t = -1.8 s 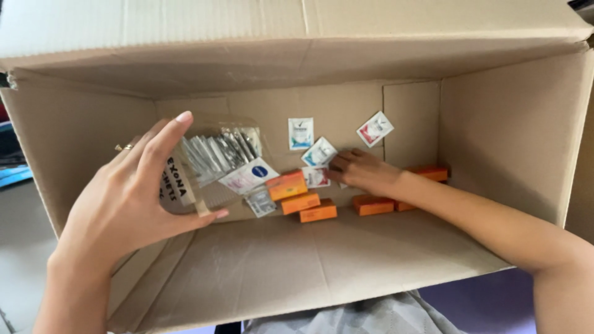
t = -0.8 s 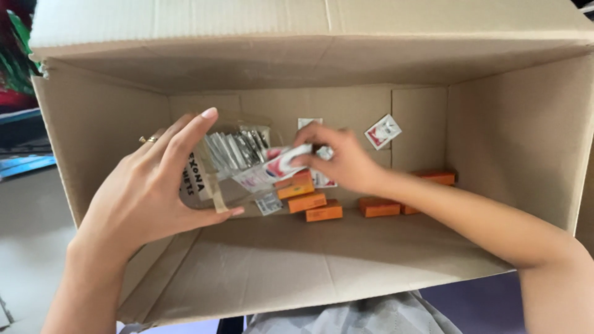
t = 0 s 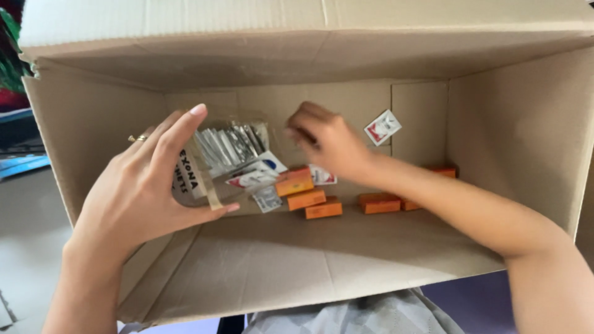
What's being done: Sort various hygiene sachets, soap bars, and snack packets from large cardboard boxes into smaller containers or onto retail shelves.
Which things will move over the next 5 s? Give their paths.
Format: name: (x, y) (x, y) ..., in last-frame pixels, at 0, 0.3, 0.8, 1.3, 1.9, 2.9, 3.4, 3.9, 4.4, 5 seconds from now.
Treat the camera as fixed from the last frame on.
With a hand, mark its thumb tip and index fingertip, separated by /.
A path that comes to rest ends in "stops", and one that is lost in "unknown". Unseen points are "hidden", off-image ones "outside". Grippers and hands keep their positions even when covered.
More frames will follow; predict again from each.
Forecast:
clear plastic tub of sachets labelled Rexona: (225, 161) (224, 158) (224, 160) (224, 158) (220, 162) (183, 146) (182, 151) (183, 150) (187, 149) (194, 151)
white and pink sachet: (323, 175) (321, 176) (382, 125) (379, 131) (258, 174) (211, 165) hidden hidden hidden hidden
white and pink sachet: (382, 127) (382, 127) (382, 127) (383, 128) (257, 174) (202, 164) hidden hidden hidden hidden
white and pink sachet with grey back: (266, 198) (266, 198) (266, 198) (266, 198) (266, 198) (266, 198) (255, 170) (290, 141) stops
white and blue sachet with grey back: hidden hidden hidden hidden hidden (254, 181) (260, 162) (303, 133) (313, 104) (307, 100)
left hand: (229, 208)/(194, 106) (229, 208)/(196, 106) (226, 210)/(192, 110) (227, 209)/(193, 105) (226, 212)/(191, 112) (203, 188)/(131, 90) (205, 193)/(132, 95) (200, 192)/(127, 94) (203, 195)/(137, 97) (208, 195)/(146, 99)
right hand: (292, 139)/(290, 134) (320, 179)/(307, 162) (386, 126)/(371, 114) (392, 126)/(395, 122) (280, 166)/(276, 159) (249, 175)/(260, 161) (270, 160)/(265, 146) (333, 123)/(324, 113) (328, 107)/(323, 97) (307, 141)/(289, 127)

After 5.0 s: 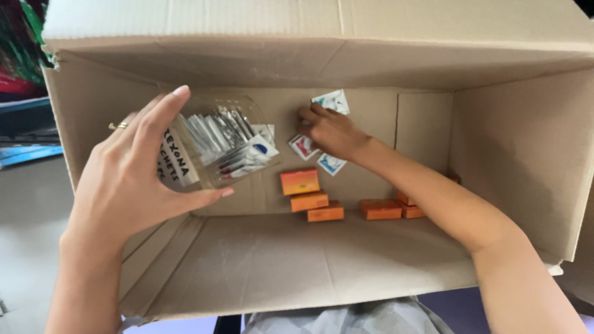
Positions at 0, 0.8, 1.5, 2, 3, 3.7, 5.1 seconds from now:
white and blue sachet: (312, 128) (311, 130) (309, 132) (309, 132) (309, 132) (309, 132) (300, 144)
white and blue sachet: (332, 161) (332, 161) (332, 161) (332, 161) (336, 168) (230, 169) (211, 177)
white and pink sachet with grey back: (303, 146) (256, 149) (238, 175) (239, 168) (232, 170) hidden hidden
white and blue sachet with grey back: (331, 102) (331, 102) (331, 102) (324, 106) (337, 165) (232, 169) (218, 173)
left hand: (225, 188)/(179, 90) (226, 190)/(183, 91) (229, 195)/(188, 96) (223, 191)/(181, 92) (220, 192)/(185, 94) (222, 196)/(192, 98) (221, 199)/(177, 97)
right hand: (316, 144)/(300, 129) (266, 152)/(254, 135) (259, 179)/(252, 173) (324, 105)/(330, 98) (344, 169)/(334, 156) (248, 180)/(232, 167) (311, 156)/(298, 127)

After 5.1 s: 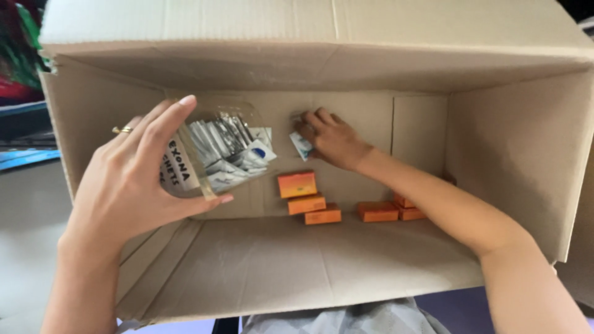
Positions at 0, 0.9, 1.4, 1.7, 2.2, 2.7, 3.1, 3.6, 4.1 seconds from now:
clear plastic tub of sachets labelled Rexona: (216, 151) (204, 141) (203, 146) (206, 153) (202, 154) (209, 160) hidden hidden hidden
white and blue sachet: (302, 145) (268, 158) (290, 158) (272, 123) hidden hidden hidden hidden hidden
white and blue sachet: (228, 173) (209, 174) (210, 179) hidden hidden hidden hidden hidden hidden
white sachet: (262, 137) (267, 153) (286, 158) (244, 127) hidden hidden hidden hidden hidden
left hand: (226, 198)/(185, 98) (220, 182)/(157, 87) (224, 189)/(163, 92) (224, 192)/(166, 94) (225, 194)/(169, 94) (225, 204)/(184, 118) unknown
right hand: (312, 157)/(299, 128) (272, 161)/(255, 145) (290, 158)/(276, 156) (276, 123)/(264, 103) (239, 176)/(213, 169) (258, 154)/(247, 137) (383, 232)/(322, 131) unknown

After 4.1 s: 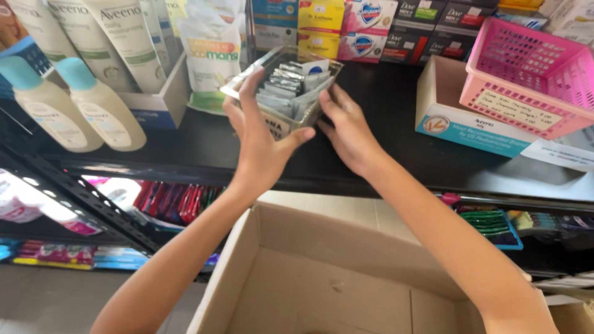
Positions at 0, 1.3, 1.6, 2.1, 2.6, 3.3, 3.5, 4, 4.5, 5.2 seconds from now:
clear plastic tub of sachets labelled Rexona: (286, 90) (291, 66) (290, 63) (292, 62) (291, 65) (301, 60) stops
left hand: (313, 131)/(257, 74) (275, 75)/(279, 66) (275, 69)/(279, 59) (295, 60)/(287, 27) (298, 70)/(298, 63) (309, 44)/(305, 38) (338, 93)/(322, 88) (463, 251)/(452, 238) outside outside/(427, 332)
right hand: (326, 90)/(317, 80) (335, 51)/(314, 56) (338, 50)/(315, 52) (343, 56)/(319, 69) (325, 62)/(311, 69) (330, 59)/(328, 55) (363, 78)/(364, 77) (475, 255)/(475, 249) outside outside

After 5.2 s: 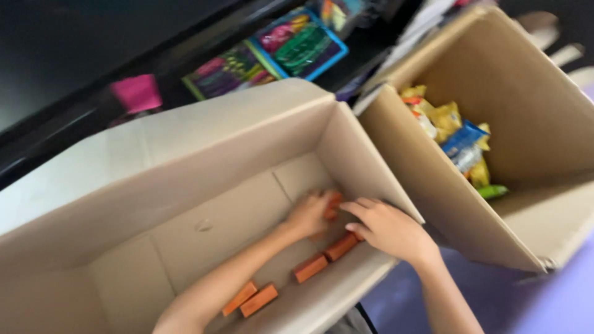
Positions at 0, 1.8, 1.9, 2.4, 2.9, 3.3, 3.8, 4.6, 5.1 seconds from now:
white and teal Aveeno display box: hidden hidden hidden hidden outside (52, 40) (303, 204) (213, 219) (220, 212)
orange soap box: (333, 199) (173, 239) (173, 239) (173, 239) (173, 239) (173, 239) (173, 239) (173, 239) (202, 228)
orange soap box: (330, 212) (163, 263) (163, 263) (163, 263) (163, 263) (163, 263) (163, 263) (163, 263) (203, 239)

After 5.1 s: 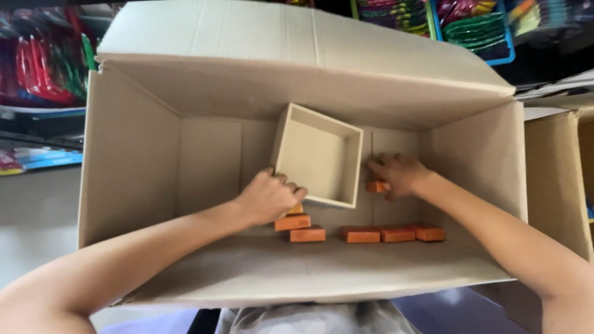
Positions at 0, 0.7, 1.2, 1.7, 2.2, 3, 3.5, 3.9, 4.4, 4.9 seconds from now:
white and teal Aveeno display box: (318, 156) (337, 168) (338, 171) (338, 171) (338, 171) (338, 171) (343, 170) (348, 170) (355, 166) (356, 160)
orange soap box: (379, 174) (318, 144) (324, 146) (361, 160) (375, 159) (386, 164) (372, 141) (362, 135) (379, 121) (382, 117)
orange soap box: (377, 186) (309, 153) (321, 160) (333, 163) (340, 161) (378, 176) (371, 153) (361, 146) (378, 134) (381, 129)
left hand: (291, 197)/(293, 192) (305, 208)/(311, 201) (315, 161)/(320, 147) (328, 152)/(325, 131) (336, 137)/(336, 110) (347, 156)/(351, 124) (319, 154)/(309, 119) (317, 149)/(319, 135) (322, 143)/(326, 126) (324, 141)/(327, 121)
right hand: (388, 205)/(369, 165) (331, 162)/(327, 135) (353, 166)/(343, 135) (372, 145)/(363, 130) (378, 140)/(367, 126) (352, 159)/(352, 140) (343, 159)/(347, 140) (343, 154)/(355, 141) (347, 151)/(353, 137) (351, 144)/(355, 133)

